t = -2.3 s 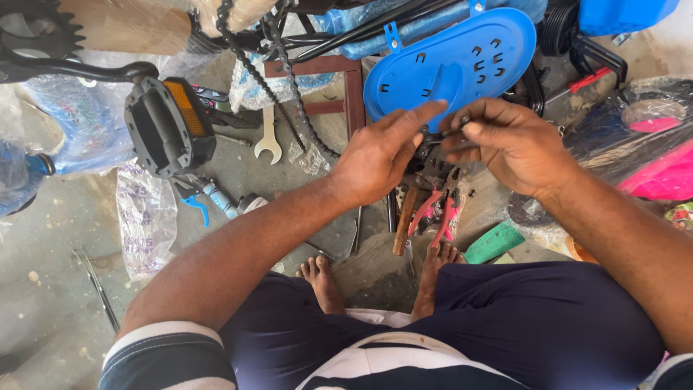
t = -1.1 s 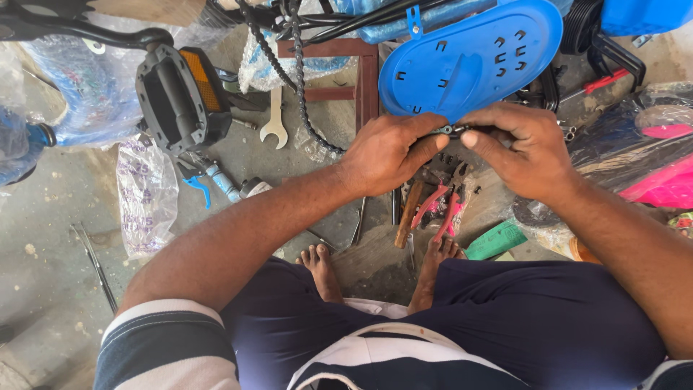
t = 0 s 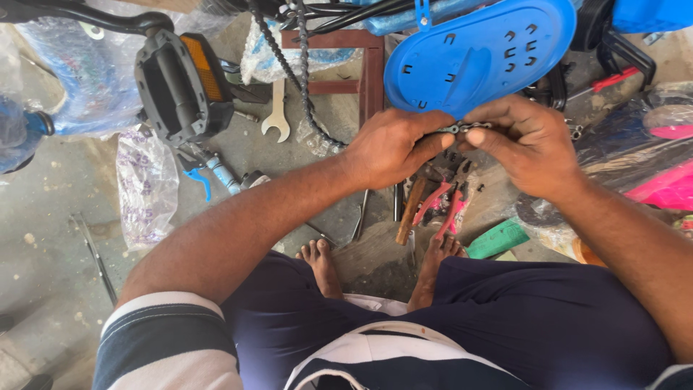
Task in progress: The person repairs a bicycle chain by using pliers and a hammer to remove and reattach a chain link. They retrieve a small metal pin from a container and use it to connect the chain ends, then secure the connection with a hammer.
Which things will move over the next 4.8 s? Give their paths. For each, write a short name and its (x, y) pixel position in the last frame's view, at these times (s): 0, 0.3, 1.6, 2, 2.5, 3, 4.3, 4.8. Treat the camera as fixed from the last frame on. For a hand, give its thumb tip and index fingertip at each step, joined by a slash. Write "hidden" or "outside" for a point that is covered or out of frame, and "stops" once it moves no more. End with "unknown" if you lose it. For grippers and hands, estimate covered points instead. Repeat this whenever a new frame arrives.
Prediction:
bicycle chain: (316, 128) (312, 126) (431, 67) (437, 40) (403, 81) (398, 107) (429, 79) (437, 82)
left hand: (453, 142)/(457, 125) (438, 136)/(446, 115) (352, 47)/(363, 26) outside outside outside (452, 186)/(437, 162) (428, 164)/(420, 144)
right hand: (477, 135)/(475, 122) (479, 147)/(486, 136) (541, 144)/(537, 152) (571, 96)/(560, 111) (498, 132)/(494, 145) (473, 153)/(474, 171) (453, 151)/(440, 166) (452, 149)/(452, 155)

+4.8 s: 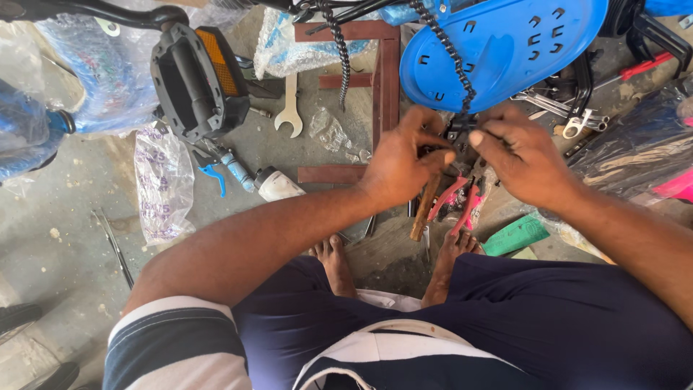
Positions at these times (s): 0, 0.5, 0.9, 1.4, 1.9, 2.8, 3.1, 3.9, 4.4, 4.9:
bicycle chain: (457, 67) (451, 73) (444, 79) (441, 84) (448, 81) (433, 80) (438, 80) (445, 83) (452, 79) (459, 74)
left hand: (447, 154)/(438, 133) (433, 152)/(448, 134) (422, 124)/(434, 119) (419, 138)/(420, 118) (421, 140)/(424, 126) (434, 149)/(428, 141) (440, 153)/(435, 145) (445, 141)/(446, 138) stops
right hand: (473, 138)/(473, 144) (476, 158)/(472, 155) (468, 173)/(466, 156) (453, 155)/(458, 131) (454, 146)/(458, 131) (448, 151)/(449, 141) (454, 155)/(455, 145) (463, 148)/(459, 130) (458, 143)/(460, 137) (461, 146)/(460, 136)

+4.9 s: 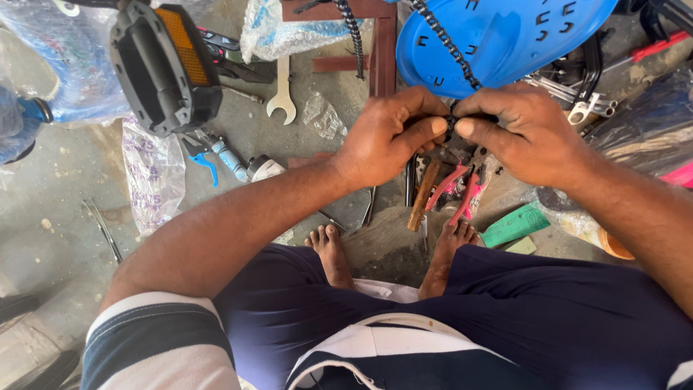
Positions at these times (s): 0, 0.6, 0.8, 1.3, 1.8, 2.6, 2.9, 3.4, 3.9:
bicycle chain: (455, 54) (450, 66) (456, 69) (418, 92) (411, 98) (439, 111) (432, 104) stops
wooden-handled hammer: (426, 188) (426, 188) (426, 188) (426, 188) (426, 188) (426, 188) (417, 189) (450, 186) (422, 164)
red-handled pliers: (465, 182) (465, 182) (465, 182) (465, 182) (466, 181) (467, 179) (471, 158) stops
left hand: (442, 126)/(441, 123) (431, 151)/(431, 141) (409, 151)/(409, 140) (381, 166)/(380, 153) (380, 173)/(384, 163) (382, 172)/(384, 161) (377, 174)/(384, 162) (381, 173)/(379, 163) (383, 168)/(380, 158)
right hand: (458, 131)/(457, 121) (445, 158)/(453, 147) (441, 157)/(444, 144) (401, 186)/(404, 158) (405, 196)/(412, 167) (473, 183)/(488, 174) (429, 194)/(425, 177) (459, 187)/(464, 160) (500, 169)/(494, 140)

